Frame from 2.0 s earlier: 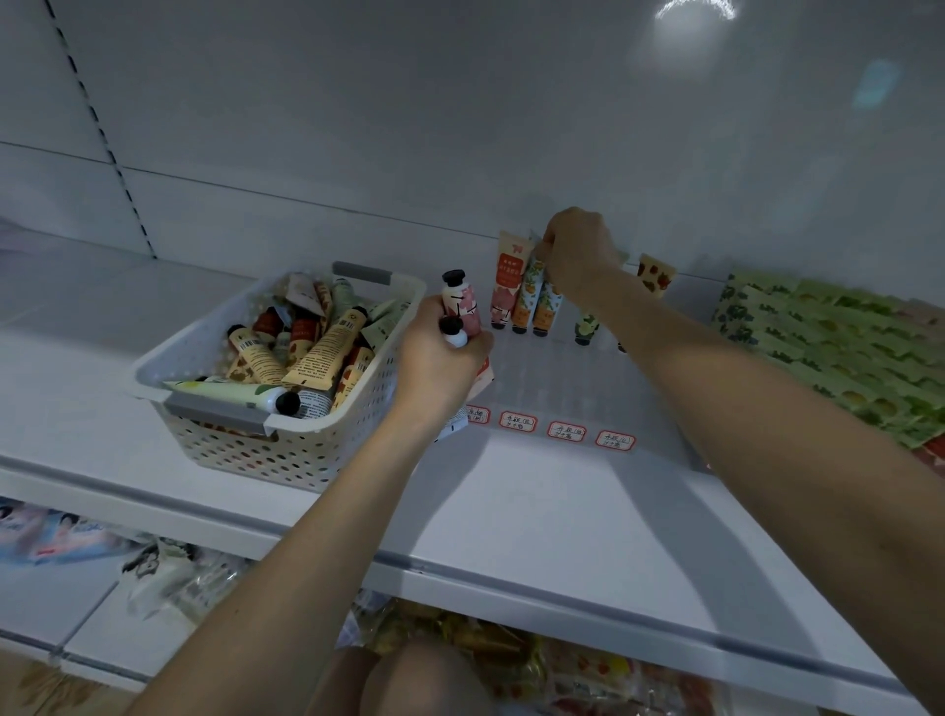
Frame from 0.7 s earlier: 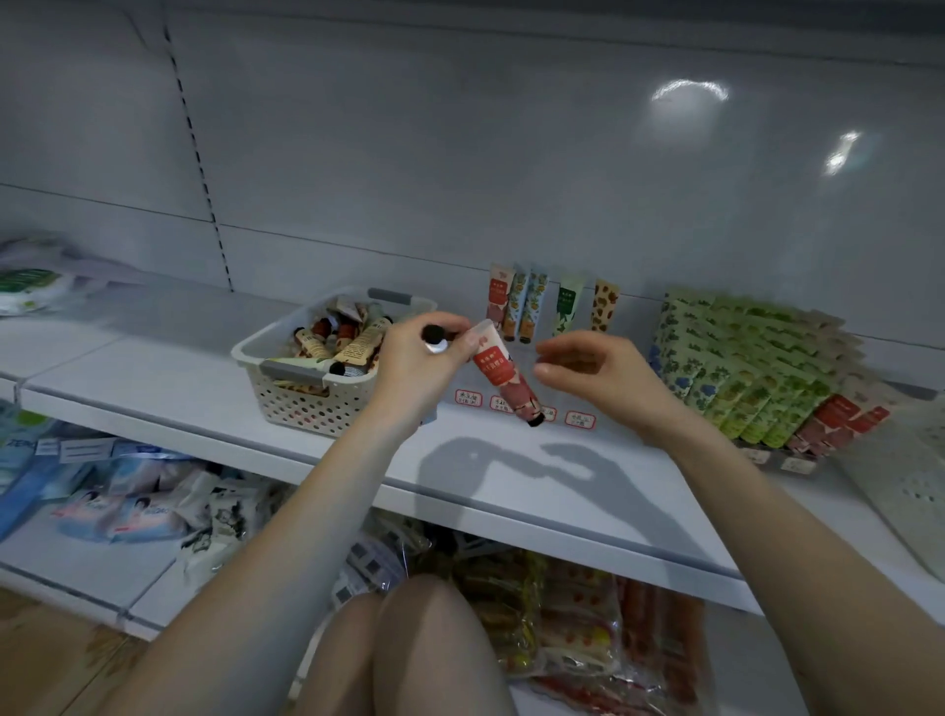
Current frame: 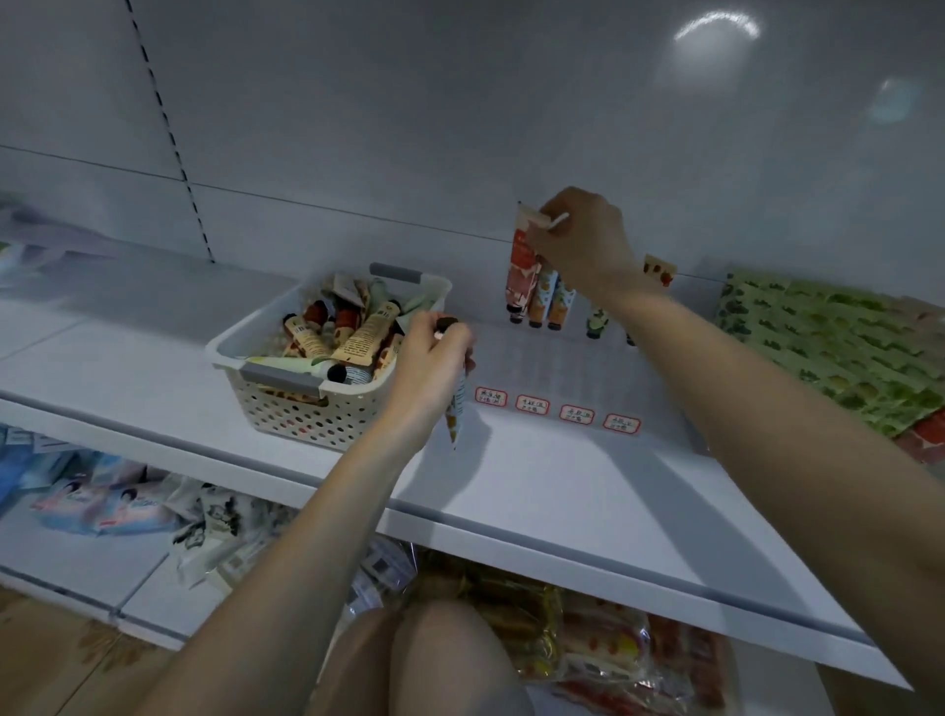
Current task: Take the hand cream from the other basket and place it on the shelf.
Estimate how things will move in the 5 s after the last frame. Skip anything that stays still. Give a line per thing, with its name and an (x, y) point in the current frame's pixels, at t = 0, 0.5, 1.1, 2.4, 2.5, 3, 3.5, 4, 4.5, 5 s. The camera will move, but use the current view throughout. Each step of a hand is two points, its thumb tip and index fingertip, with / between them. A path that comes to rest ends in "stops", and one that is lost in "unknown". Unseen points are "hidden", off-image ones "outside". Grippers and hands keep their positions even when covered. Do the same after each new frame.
pink hand cream tube with red label: (526, 266) (518, 291) (520, 293) (525, 279) stops
light blue and orange hand cream tube: (455, 390) (449, 373) (455, 379) (508, 369) (540, 382) (670, 500) (735, 456) (799, 422) (599, 308) (555, 288)
left hand: (464, 326)/(466, 323) (454, 307)/(452, 304) (462, 316)/(461, 315) (500, 296)/(508, 287) (513, 298)/(522, 288) (618, 393)/(619, 367) (666, 475)/(654, 458) (736, 461)/(742, 442) (562, 372)/(549, 354) (516, 439)/(485, 451)
right hand: (537, 222)/(536, 218) (512, 232)/(512, 239) (524, 226)/(514, 231) (581, 199)/(570, 209) (585, 240)/(577, 249) (682, 499)/(667, 492) (744, 455)/(779, 374) (803, 387)/(808, 395) (624, 278)/(629, 290) (575, 256)/(577, 264)

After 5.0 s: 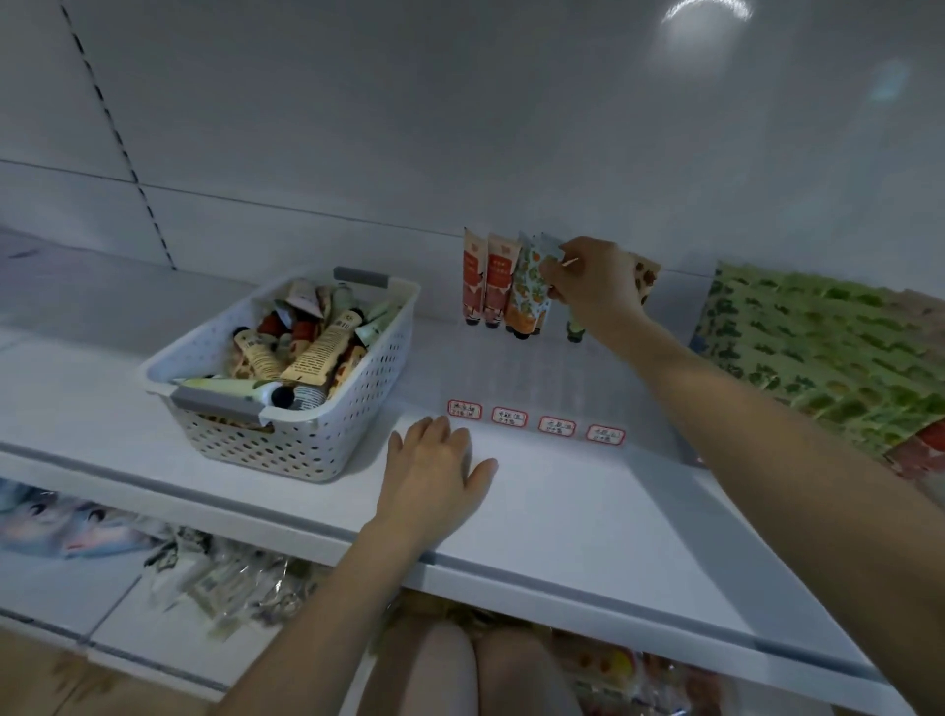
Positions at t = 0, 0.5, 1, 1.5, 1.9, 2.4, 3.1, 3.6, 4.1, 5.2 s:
green hand cream tube: hidden hidden hidden hidden hidden hidden hidden (385, 325) (409, 258) (597, 395)
cream and brown nut-print hand cream tube: hidden hidden hidden hidden hidden hidden hidden hidden (313, 231) (488, 431)
pink hand cream tube with red label: hidden hidden hidden hidden hidden hidden hidden hidden (275, 259) (451, 449)
left hand: (490, 457)/(458, 470) (486, 457)/(455, 470) (485, 454)/(456, 466) (487, 454)/(459, 469) (487, 452)/(458, 471) (402, 319)/(388, 341) (317, 310)/(300, 306) (326, 319)/(313, 313) (359, 277)/(342, 264) (544, 455)/(522, 432)
right hand: (549, 256)/(553, 264) (531, 274)/(538, 288) (531, 273)/(544, 290) (535, 274)/(543, 286) (522, 274)/(534, 276) (465, 249)/(473, 272) (383, 296)/(378, 298) (396, 281)/(387, 286) (465, 206)/(454, 210) (619, 377)/(613, 393)

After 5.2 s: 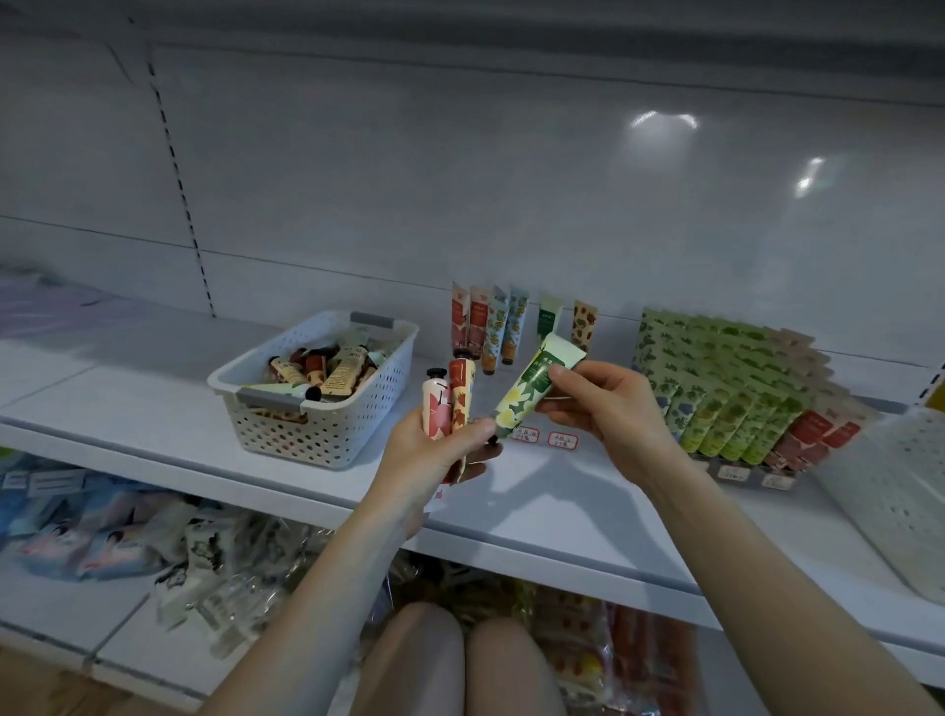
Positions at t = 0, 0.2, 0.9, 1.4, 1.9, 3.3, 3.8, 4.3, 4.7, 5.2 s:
green hand cream tube: (534, 384) (561, 367) (532, 328) stops
cream and brown nut-print hand cream tube: (461, 406) (453, 409) (444, 404) (446, 400) (446, 402) (439, 407) (435, 406) (435, 410) (437, 413) (447, 409)
pink hand cream tube with red label: (436, 418) (431, 417) (423, 413) (425, 409) (426, 412) (420, 416) (416, 415) (415, 419) (418, 422) (428, 419)
left hand: (497, 419)/(484, 410) (485, 415)/(468, 415) (470, 413)/(455, 414) (471, 411)/(455, 413) (471, 413)/(456, 415) (465, 416)/(448, 417) (459, 416)/(441, 419) (458, 420)/(443, 420) (462, 423)/(446, 422) (473, 420)/(457, 421)
right hand: (548, 371)/(545, 382) (575, 353)/(586, 338) (550, 298)/(550, 307) (543, 297)/(546, 309) (543, 300)/(549, 310) (550, 311)/(548, 318) (549, 310)/(552, 319) (538, 307)/(541, 313) stops

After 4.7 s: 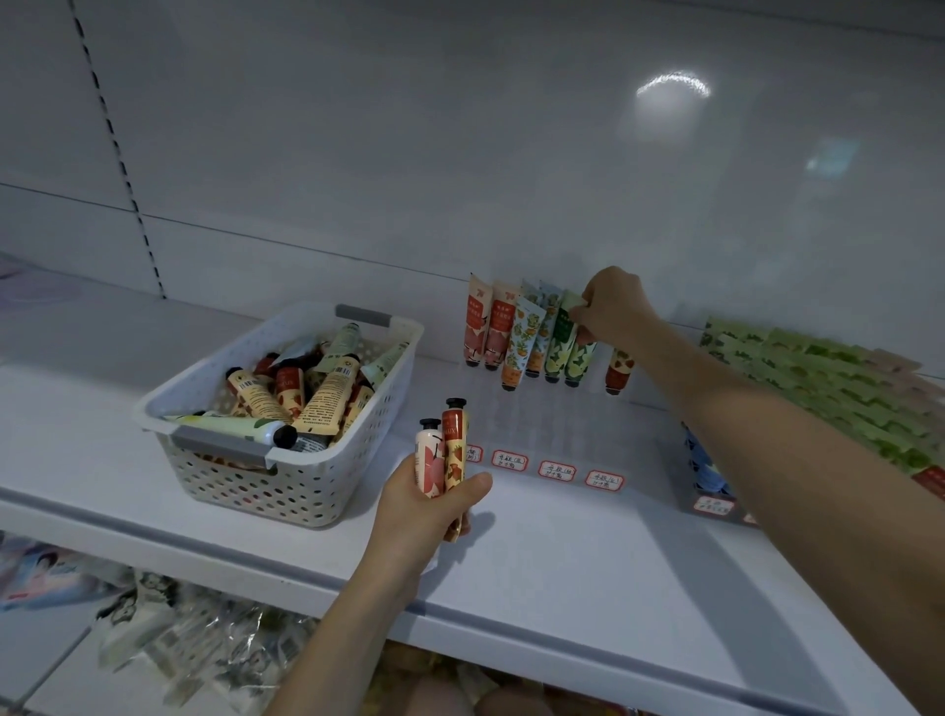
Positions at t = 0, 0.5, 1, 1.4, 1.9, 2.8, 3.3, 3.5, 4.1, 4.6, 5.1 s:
cream and brown nut-print hand cream tube: (455, 455) (469, 452) (468, 437) (468, 437) (469, 436) (559, 459) (573, 497) (620, 523) (653, 336) (620, 332) (609, 341)
pink hand cream tube with red label: (430, 468) (444, 465) (442, 448) (442, 450) (443, 449) (513, 460) (480, 462) (541, 471) (484, 451) (460, 450) (460, 454)
left hand: (489, 472)/(466, 467) (504, 469)/(483, 468) (503, 454)/(478, 457) (505, 454)/(481, 456) (504, 454)/(480, 454) (575, 473)/(554, 446) (537, 456)/(522, 446) (589, 474)/(581, 460) (526, 442)/(520, 431) (497, 442)/(490, 431) (497, 446)/(490, 437)
right hand: (577, 312)/(587, 324) (578, 312)/(585, 322) (558, 274)/(561, 279) (565, 282)/(563, 291) (569, 286)/(577, 313) (555, 371)/(550, 370) (616, 524)/(606, 499) (603, 515)/(594, 507) (676, 307)/(675, 321) (650, 314)/(641, 320) (641, 314)/(628, 324)

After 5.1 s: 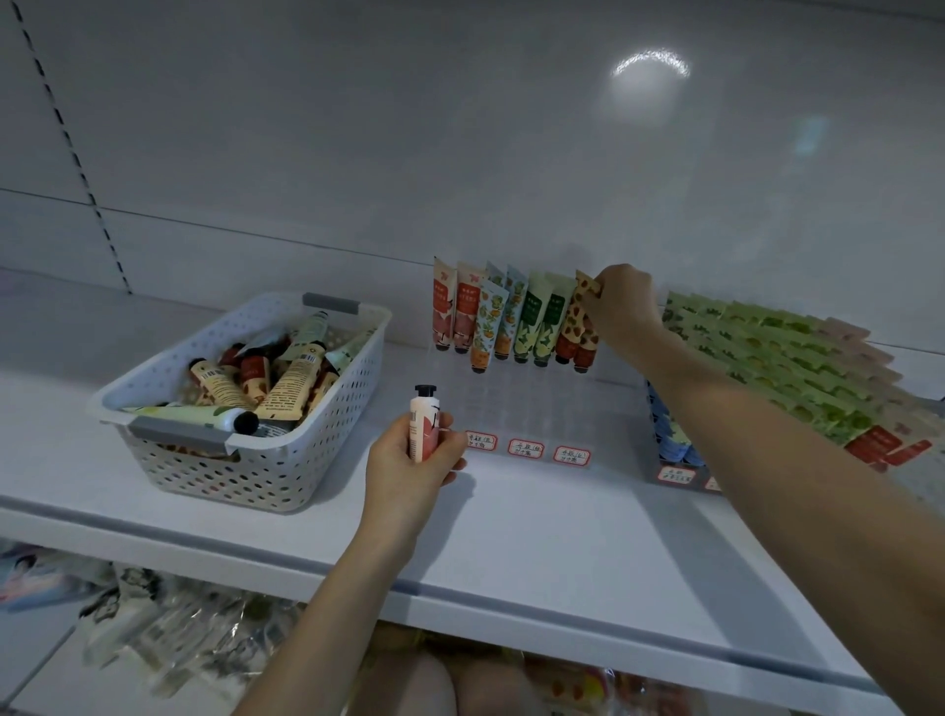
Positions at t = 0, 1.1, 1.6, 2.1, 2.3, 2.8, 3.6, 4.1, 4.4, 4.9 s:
pink hand cream tube with red label: (424, 434) (471, 444) (523, 446) (535, 483) (517, 502) (492, 338) (436, 322) stops
left hand: (461, 425)/(453, 417) (497, 431)/(470, 400) (450, 414)/(446, 427) (486, 428)/(480, 415) (498, 437)/(500, 431) (419, 461)/(414, 449) (411, 465)/(395, 484) (411, 464)/(398, 481) stops
right hand: (603, 292)/(592, 303) (565, 288)/(565, 293) (567, 435)/(564, 410) (548, 489)/(542, 467) (504, 501)/(490, 478) (495, 326)/(506, 324) (447, 311)/(456, 307) (447, 315)/(454, 318) (444, 316)/(454, 314) (445, 298)/(449, 317)

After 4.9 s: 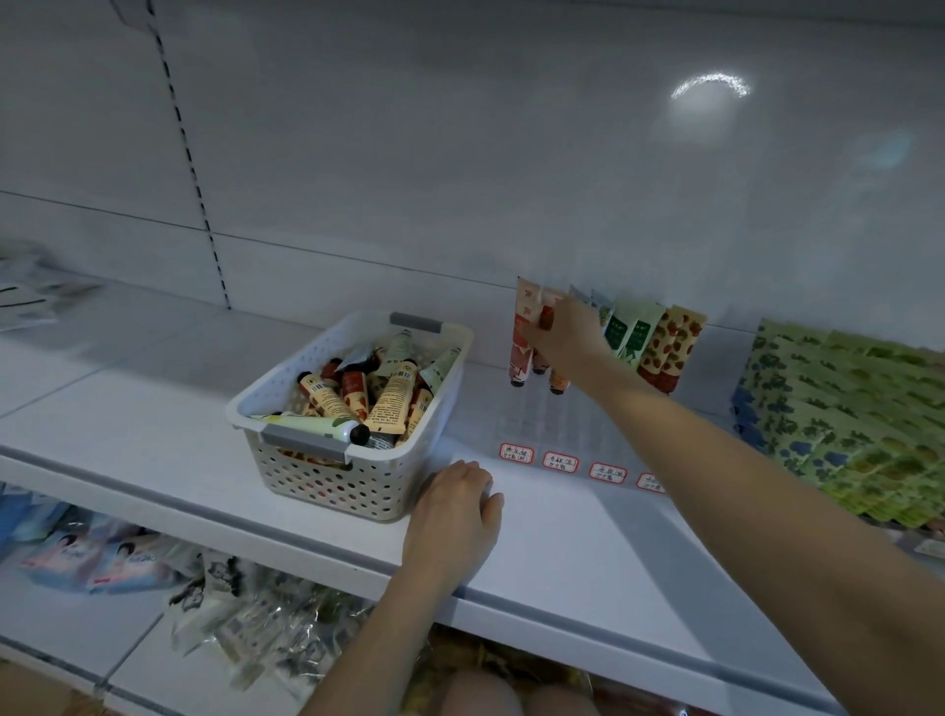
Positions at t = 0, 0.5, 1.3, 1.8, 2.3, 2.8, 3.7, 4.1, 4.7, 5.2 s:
green hand cream tube: (397, 351) (397, 351) (397, 351) (398, 349) (399, 347) (400, 345) (464, 310) (592, 409) (667, 440) (686, 333)
pair of cream and brown nut-print hand cream tubes: hidden hidden hidden hidden (358, 382) (363, 381) (343, 309) (461, 431) (547, 508) (513, 486)
left hand: (500, 482)/(489, 496) (503, 478)/(496, 482) (499, 473)/(490, 494) (367, 364)/(335, 374) (370, 392)/(349, 399) (368, 379)/(348, 386) (390, 267)/(364, 254) (518, 381)/(484, 357) (597, 464)/(557, 440) (541, 443)/(519, 429)
right hand: (531, 321)/(533, 339) (541, 282)/(543, 278) (544, 266)/(543, 277) (458, 327)/(461, 349) (441, 357)/(436, 356) (431, 362)/(427, 362) (483, 318)/(480, 304) (615, 406)/(616, 397) (684, 442)/(687, 449) (701, 327)/(700, 355)

